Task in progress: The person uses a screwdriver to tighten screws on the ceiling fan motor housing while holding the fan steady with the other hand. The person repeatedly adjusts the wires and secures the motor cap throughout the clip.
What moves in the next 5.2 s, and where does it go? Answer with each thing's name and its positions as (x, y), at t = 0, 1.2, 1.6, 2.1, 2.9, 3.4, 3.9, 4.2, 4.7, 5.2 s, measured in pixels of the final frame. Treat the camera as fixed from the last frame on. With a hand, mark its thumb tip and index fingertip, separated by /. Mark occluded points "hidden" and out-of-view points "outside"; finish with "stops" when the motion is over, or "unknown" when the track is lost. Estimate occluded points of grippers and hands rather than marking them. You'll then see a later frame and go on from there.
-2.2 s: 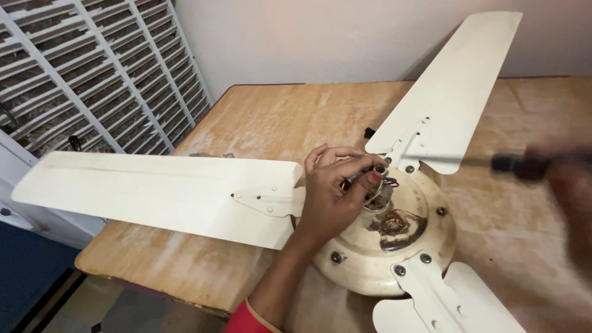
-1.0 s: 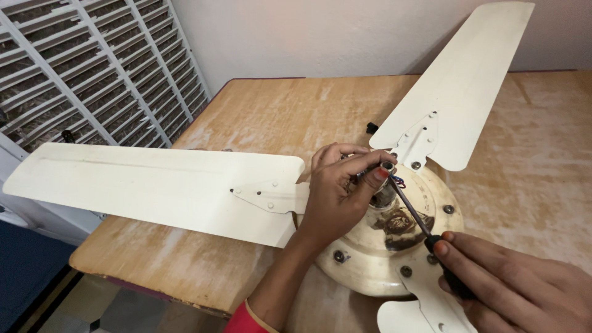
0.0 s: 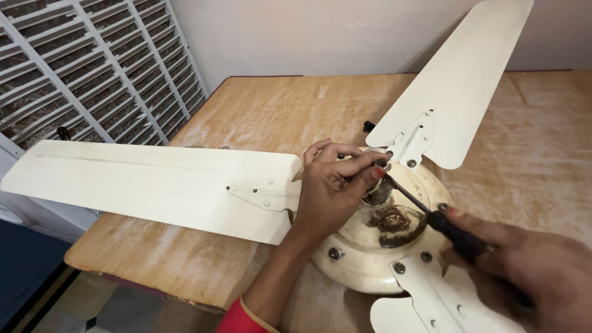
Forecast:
black-handled screwdriver: (449, 228) (412, 82) (418, 83) (398, 100) (403, 102) (401, 102) (399, 102) (397, 104) (398, 108) (391, 111)
bunch of coloured fan wires: (379, 188) (385, 180) (386, 179) (387, 178) (384, 180) stops
left hand: (385, 174)/(385, 158) (374, 174)/(375, 156) (372, 176)/(377, 156) (376, 172)/(381, 153) (369, 149)/(390, 137) (375, 156)/(394, 154) (376, 162)/(395, 156) (376, 171)/(395, 154) (372, 171)/(391, 152) (370, 172)/(392, 153)
right hand: (465, 271)/(473, 268) (412, 64)/(433, 8) (424, 58)/(439, 57) (397, 85)/(417, 30) (410, 82)/(404, 36) (411, 79)/(407, 17) (414, 76)/(394, 30) (414, 80)/(398, 37) (399, 90)/(403, 44) (392, 94)/(384, 43)

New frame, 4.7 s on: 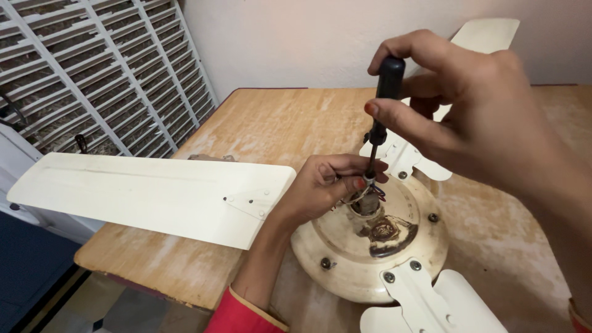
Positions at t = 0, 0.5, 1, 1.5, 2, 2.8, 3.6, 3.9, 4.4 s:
black-handled screwdriver: (379, 126) (373, 128) (376, 131) (376, 133) (377, 133) (376, 135) (380, 126) (405, 94) (401, 102)
grey cylindrical capacitor: hidden hidden hidden hidden hidden (355, 172) (381, 176) (388, 181) (391, 185)
left hand: (364, 183)/(382, 165) (362, 184)/(383, 166) (359, 185)/(383, 167) (362, 185)/(381, 167) (363, 182)/(381, 168) (369, 183)/(377, 168) (366, 180)/(377, 177) (364, 182)/(378, 177) (364, 196)/(369, 169)
right hand: (380, 110)/(383, 69) (375, 113)/(366, 67) (382, 115)/(379, 79) (387, 118)/(376, 92) (390, 118)/(379, 99) (378, 122)/(388, 96) (388, 109)/(389, 86) (420, 65)/(419, 36) (417, 74)/(414, 48)

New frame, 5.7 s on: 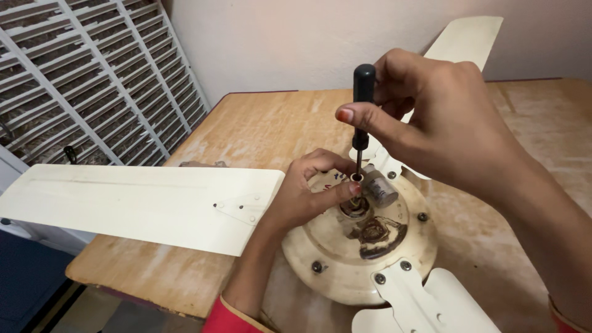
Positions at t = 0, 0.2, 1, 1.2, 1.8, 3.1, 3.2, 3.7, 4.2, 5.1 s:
black-handled screwdriver: (361, 132) (361, 134) (358, 140) (361, 138) (360, 139) (381, 108) (380, 108) (373, 116) (374, 116) (358, 133)
grey cylindrical capacitor: (380, 189) (379, 193) (377, 201) (376, 205) (375, 205) (375, 186) (375, 185) (376, 185) (377, 184) (378, 189)
left hand: (356, 192)/(355, 172) (357, 189)/(357, 173) (355, 188)/(358, 174) (358, 187)/(358, 173) (358, 191)/(356, 174) (342, 185)/(348, 172) (341, 185)/(349, 171) (351, 184)/(350, 168) (358, 185)/(362, 170) (353, 186)/(353, 170)
right hand: (348, 115)/(378, 107) (344, 119)/(378, 105) (351, 126)/(358, 97) (357, 118)/(360, 87) (360, 120)/(368, 97) (396, 66)/(390, 44) (395, 68)/(387, 47) (384, 84)/(374, 64) (385, 84)/(375, 62) (357, 113)/(363, 92)

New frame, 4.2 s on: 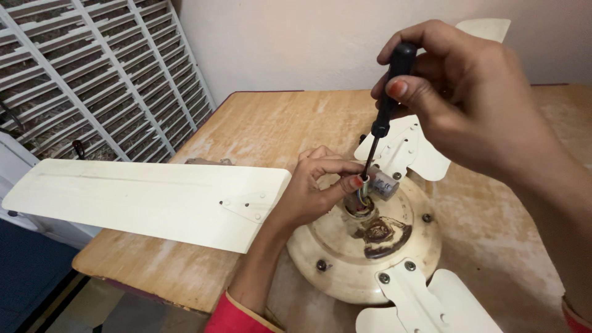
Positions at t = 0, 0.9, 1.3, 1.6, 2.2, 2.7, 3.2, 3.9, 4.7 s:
black-handled screwdriver: (384, 117) (367, 133) (363, 132) (364, 136) (362, 140) (367, 144) (364, 144) (448, 57) (476, 261)
grey cylindrical capacitor: (384, 184) (384, 189) (378, 181) (385, 185) (378, 180) (380, 182) (376, 179) (369, 178) (377, 183)
right hand: (395, 84)/(386, 63) (367, 113)/(373, 93) (366, 110)/(361, 88) (359, 118)/(369, 89) (360, 130)/(361, 98) (360, 129)/(372, 102) (372, 126)/(376, 100) (471, 17)/(474, 26) (490, 291)/(495, 275)

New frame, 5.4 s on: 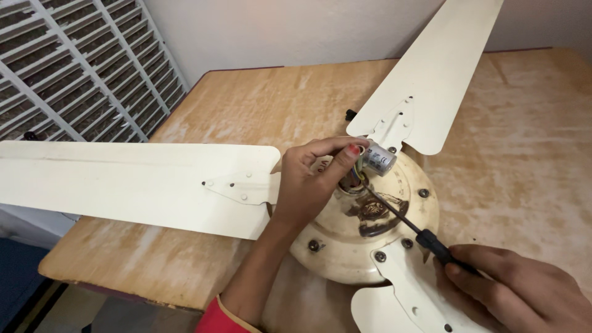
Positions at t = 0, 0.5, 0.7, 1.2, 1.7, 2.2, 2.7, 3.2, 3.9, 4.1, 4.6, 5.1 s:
black-handled screwdriver: (432, 244) (422, 237) (421, 235) (416, 238) (410, 220) (425, 216) (419, 219) (535, 203) (474, 209) (465, 208) (467, 215) (470, 225)
left hand: (356, 150)/(366, 143) (353, 151)/(365, 144) (353, 152)/(365, 145) (352, 151)/(364, 144) (355, 152)/(364, 145) (357, 154)/(362, 144) (357, 154)/(364, 144) (369, 170)/(369, 147) (330, 161)/(336, 151) (328, 160)/(334, 154) (341, 166)/(343, 152) (346, 165)/(347, 150)
right hand: (444, 270)/(455, 264) (434, 258)/(448, 254) (439, 270)/(445, 252) (446, 281)/(430, 256) (434, 271)/(425, 237) (432, 235)/(452, 233) (430, 241)/(445, 236) (525, 209)/(545, 206) (471, 222)/(487, 218) (469, 215)/(484, 219) (365, 194)/(376, 174) (366, 189)/(374, 175)

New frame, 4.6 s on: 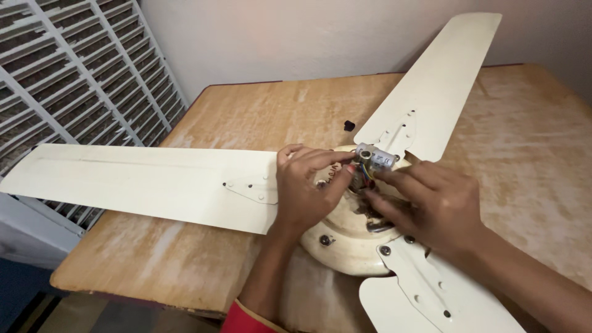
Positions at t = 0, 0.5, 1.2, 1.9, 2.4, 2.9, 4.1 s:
grey cylindrical capacitor: (376, 158) (378, 157) (379, 158) (369, 153) (358, 152) (354, 153) (351, 155)
left hand: (352, 168)/(353, 155) (356, 167)/(357, 153) (355, 168)/(358, 146) (351, 173)/(360, 149) (353, 177)/(349, 171) (357, 172)/(351, 172) (353, 191)/(347, 179)
right hand: (374, 193)/(384, 175) (374, 189)/(381, 176) (376, 184)/(379, 175) (383, 179)/(382, 167) (386, 174)/(385, 163) (381, 172)/(382, 164) (387, 174)/(386, 166)

